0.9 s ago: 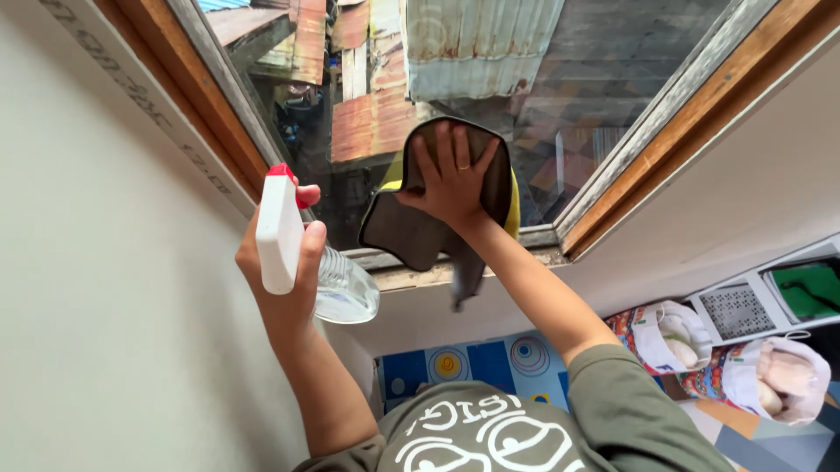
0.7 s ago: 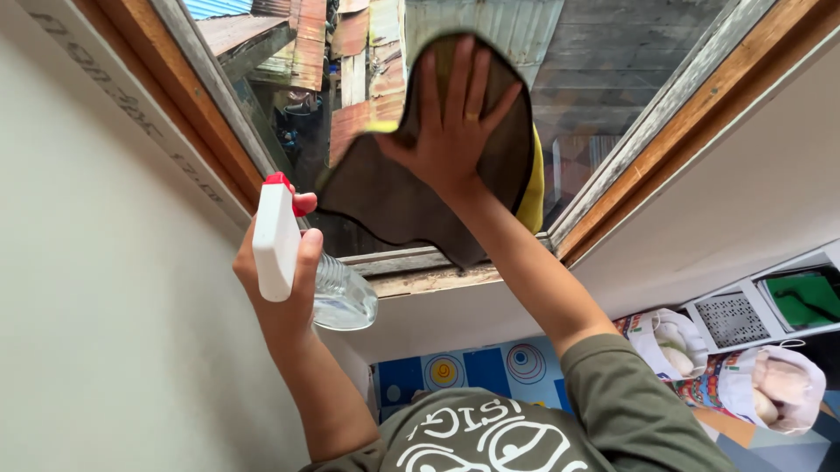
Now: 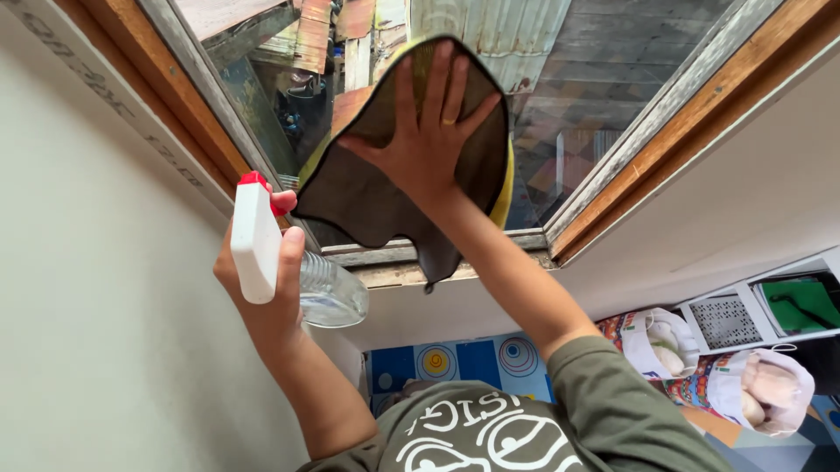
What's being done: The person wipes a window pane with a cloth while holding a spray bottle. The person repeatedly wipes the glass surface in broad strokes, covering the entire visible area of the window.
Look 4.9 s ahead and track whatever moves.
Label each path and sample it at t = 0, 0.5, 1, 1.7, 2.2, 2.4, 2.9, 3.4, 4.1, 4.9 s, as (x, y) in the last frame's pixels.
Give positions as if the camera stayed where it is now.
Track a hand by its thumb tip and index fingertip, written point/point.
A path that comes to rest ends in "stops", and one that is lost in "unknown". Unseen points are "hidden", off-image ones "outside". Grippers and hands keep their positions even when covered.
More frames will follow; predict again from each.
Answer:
clear spray bottle with white and red trigger head: (291, 264) (278, 274) (274, 259) (251, 268) (262, 270) (264, 267) (311, 275) (353, 296) (375, 309) (341, 279)
gray and yellow cleaning cloth: (413, 160) (404, 154) (402, 179) (406, 93) (426, 126) (429, 153) (447, 152) (457, 149) (494, 152) (426, 167)
left hand: (292, 230)/(268, 188) (278, 240)/(252, 199) (276, 224)/(242, 180) (252, 232)/(223, 191) (265, 233)/(237, 189) (269, 232)/(241, 189) (315, 241)/(285, 196) (356, 262)/(331, 226) (373, 275)/(343, 238) (348, 248)/(322, 229)
right hand: (330, 137)/(405, 58) (330, 111)/(429, 46) (339, 138)/(437, 85) outside (354, 69)/outside (362, 109)/(446, 39) (386, 132)/(399, 53) (384, 118)/(416, 49) (434, 102)/(469, 36) (338, 139)/(387, 56)

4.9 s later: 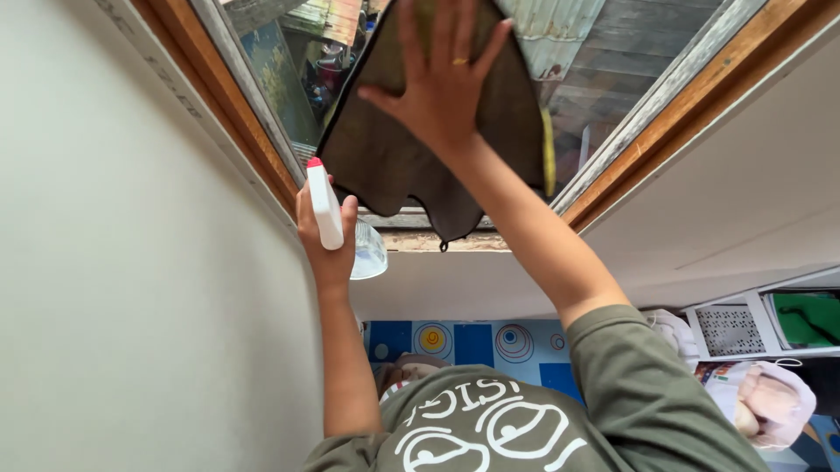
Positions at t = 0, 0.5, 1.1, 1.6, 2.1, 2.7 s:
clear spray bottle with white and red trigger head: (341, 228) (337, 227) (359, 226) (371, 233) (376, 222) (381, 217)
gray and yellow cleaning cloth: (436, 125) (454, 134) (476, 144) (459, 200) (470, 231) (481, 247)
left hand: (350, 198)/(327, 177) (340, 201)/(321, 183) (355, 201)/(332, 181) (375, 215)/(351, 198) (388, 203)/(354, 188) (404, 213)/(362, 214)

